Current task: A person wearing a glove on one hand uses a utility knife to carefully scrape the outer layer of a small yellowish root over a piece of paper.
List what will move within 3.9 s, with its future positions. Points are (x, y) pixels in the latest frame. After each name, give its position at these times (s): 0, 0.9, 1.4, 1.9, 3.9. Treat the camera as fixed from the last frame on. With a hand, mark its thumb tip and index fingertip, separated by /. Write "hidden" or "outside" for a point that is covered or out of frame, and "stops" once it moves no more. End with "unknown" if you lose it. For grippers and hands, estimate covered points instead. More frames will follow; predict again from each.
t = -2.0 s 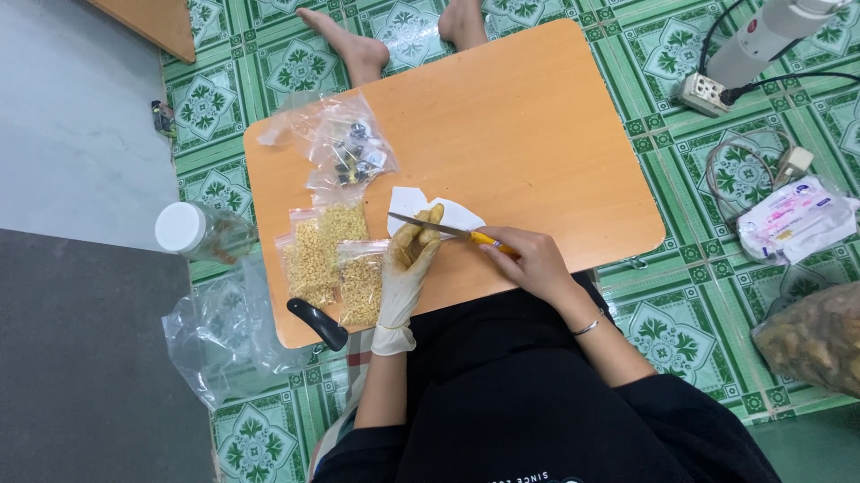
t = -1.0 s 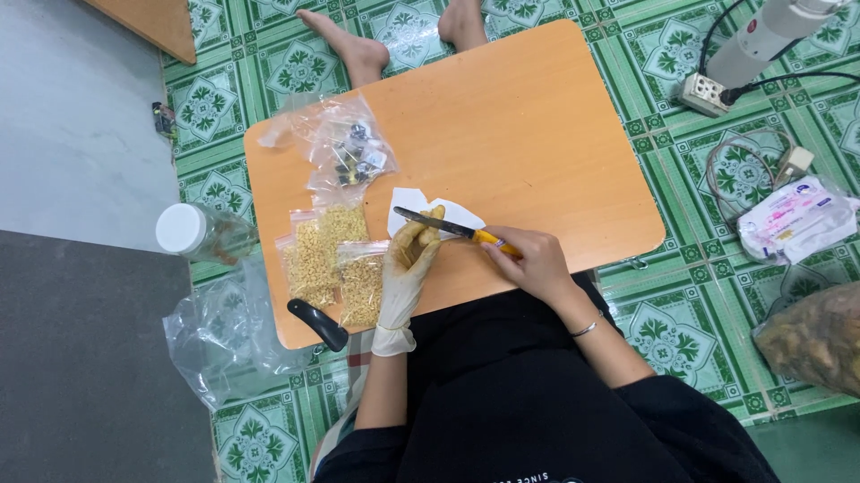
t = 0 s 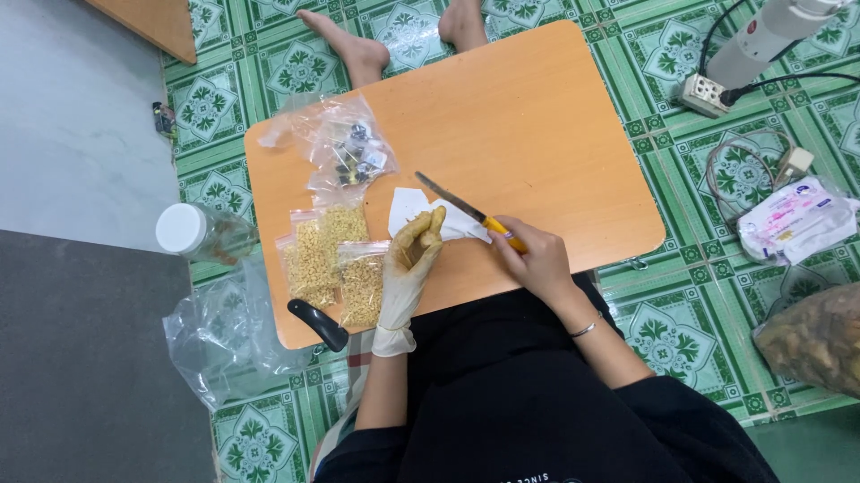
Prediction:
yellow-handled knife: (472, 212) (456, 233) (464, 232) (459, 229) (474, 214)
left hand: (442, 248)/(429, 218) (439, 247)/(428, 215) (439, 250)/(427, 222) (440, 248)/(427, 219) (422, 243)/(419, 215)
right hand: (498, 237)/(493, 220) (495, 250)/(483, 233) (500, 249)/(492, 235) (494, 244)/(489, 231) outside/(688, 476)

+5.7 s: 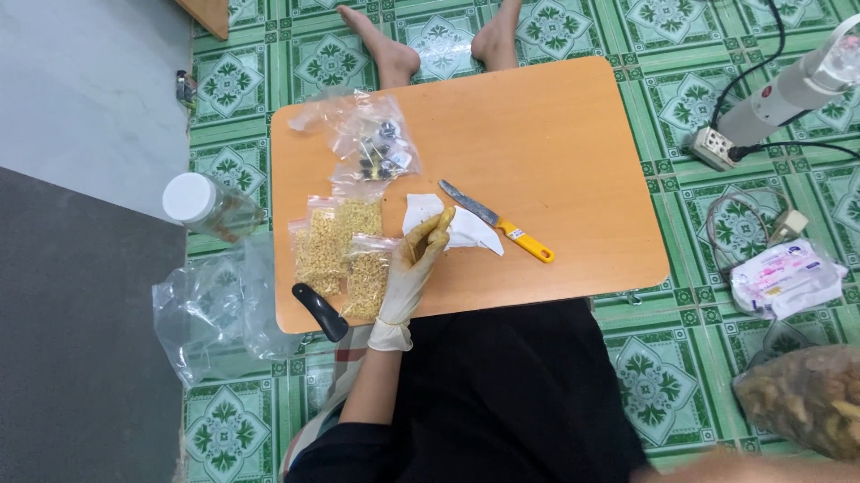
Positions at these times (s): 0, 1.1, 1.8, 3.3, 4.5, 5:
small yellowish root: (441, 225) (444, 227) (428, 233) (441, 225) (424, 218) (424, 218)
left hand: (445, 243)/(440, 217) (448, 247)/(443, 219) (406, 234)/(426, 214) (454, 247)/(439, 224) (428, 230)/(426, 215) (428, 230)/(424, 216)
right hand: outside (511, 240)/(506, 222) (524, 234)/(519, 216) (522, 241)/(521, 226) (507, 244)/(500, 228) (510, 238)/(506, 227)

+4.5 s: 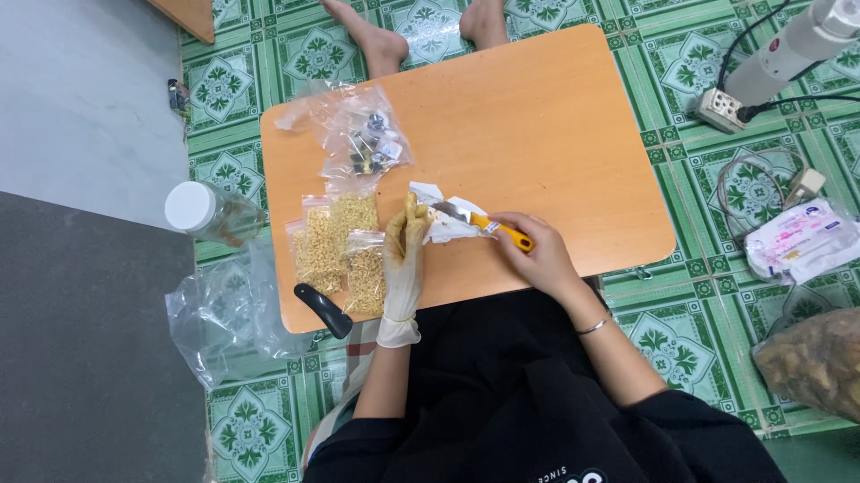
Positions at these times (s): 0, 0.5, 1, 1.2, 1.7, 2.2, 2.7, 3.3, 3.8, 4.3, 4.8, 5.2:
yellow-handled knife: (476, 220) (475, 215) (512, 191) (550, 168) (579, 165) (636, 207) (538, 207) (531, 208) (590, 204) (545, 196) stops
small yellowish root: (414, 213) (414, 213) (432, 207) (436, 207) (420, 230) (430, 229) (429, 223) stops
left hand: (418, 225)/(415, 210) (418, 225)/(414, 211) (437, 218)/(433, 203) (441, 219)/(443, 207) (426, 240)/(423, 218) (436, 242)/(431, 214) (434, 235)/(430, 213) (437, 235)/(433, 212) (442, 235)/(437, 211) (444, 238)/(441, 215) (443, 240)/(436, 215) (438, 234)/(436, 214)
right hand: (498, 235)/(491, 218) (501, 228)/(497, 217) (548, 216)/(545, 203) (585, 208)/(585, 189) (582, 216)/(577, 197) (603, 227)/(601, 208) (548, 235)/(545, 225) (542, 234)/(543, 223) (575, 227)/(569, 216) (555, 231)/(548, 217) (550, 231)/(544, 223) (553, 235)/(545, 229)

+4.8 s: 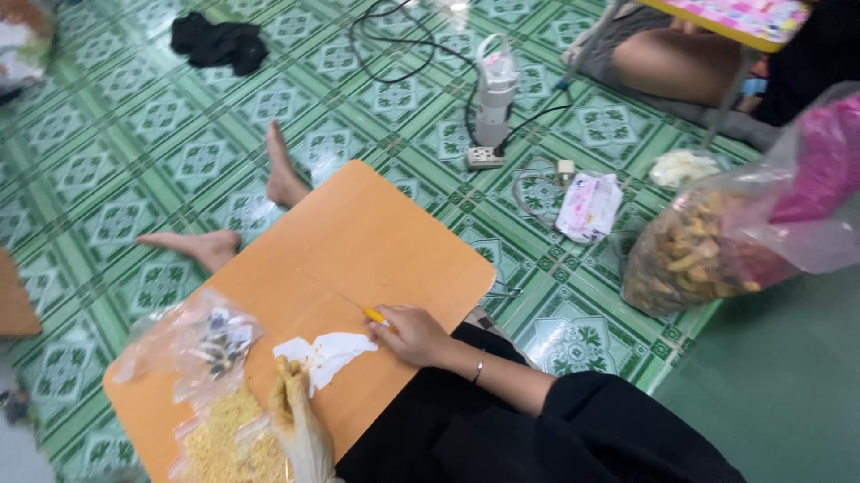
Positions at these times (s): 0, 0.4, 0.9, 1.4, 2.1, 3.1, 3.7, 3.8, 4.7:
yellow-handled knife: (357, 306) (356, 305) (365, 311) (369, 300) (366, 305) (357, 321) (355, 320) (355, 318) (433, 313)
right hand: (374, 325)/(369, 321) (377, 327)/(372, 325) (380, 330)/(380, 320) (384, 322)/(387, 323) (382, 326)/(386, 323) (380, 338)/(382, 336) (379, 337)/(382, 335) (378, 337)/(380, 334) (410, 325)/(405, 313)

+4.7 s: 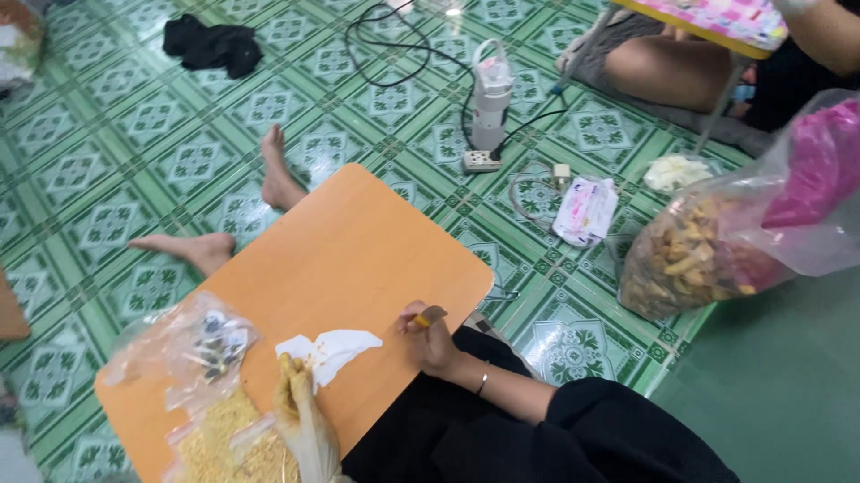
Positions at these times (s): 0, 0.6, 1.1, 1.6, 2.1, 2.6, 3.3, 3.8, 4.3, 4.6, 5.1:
yellow-handled knife: (430, 315) (383, 301) (344, 326) (337, 347) (338, 349) (339, 356) (339, 354) (341, 341) stops
left hand: (302, 377)/(291, 360) (300, 373)/(287, 356) (312, 381)/(272, 367) (303, 380)/(278, 359) (307, 377)/(285, 356) (319, 376)/(290, 359) (311, 378)/(286, 355) stops
right hand: (407, 327)/(402, 315) (389, 323)/(385, 312) (369, 338)/(361, 327) (359, 350)/(357, 343) (359, 351)/(362, 344) (359, 356)/(363, 350) (362, 354)/(361, 350) (362, 345)/(363, 338) stops

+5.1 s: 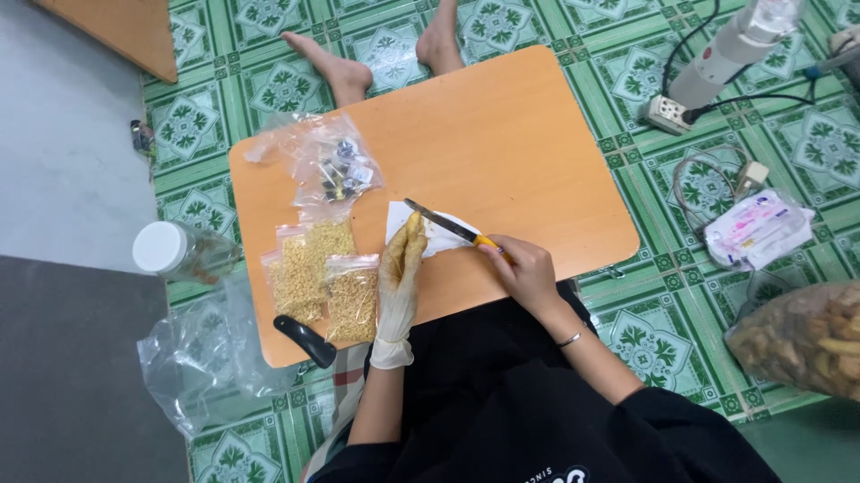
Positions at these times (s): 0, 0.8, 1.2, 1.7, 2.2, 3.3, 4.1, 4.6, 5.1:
small yellowish root: (415, 229) (400, 230) (384, 234) (396, 230) (394, 229) (403, 226) stops
left hand: (418, 246)/(410, 220) (397, 246)/(399, 221) (390, 250)/(382, 225) (401, 246)/(394, 227) (395, 245)/(387, 225) (404, 242)/(404, 218) (410, 242)/(404, 219) (408, 244)/(405, 221) (400, 243)/(404, 221)

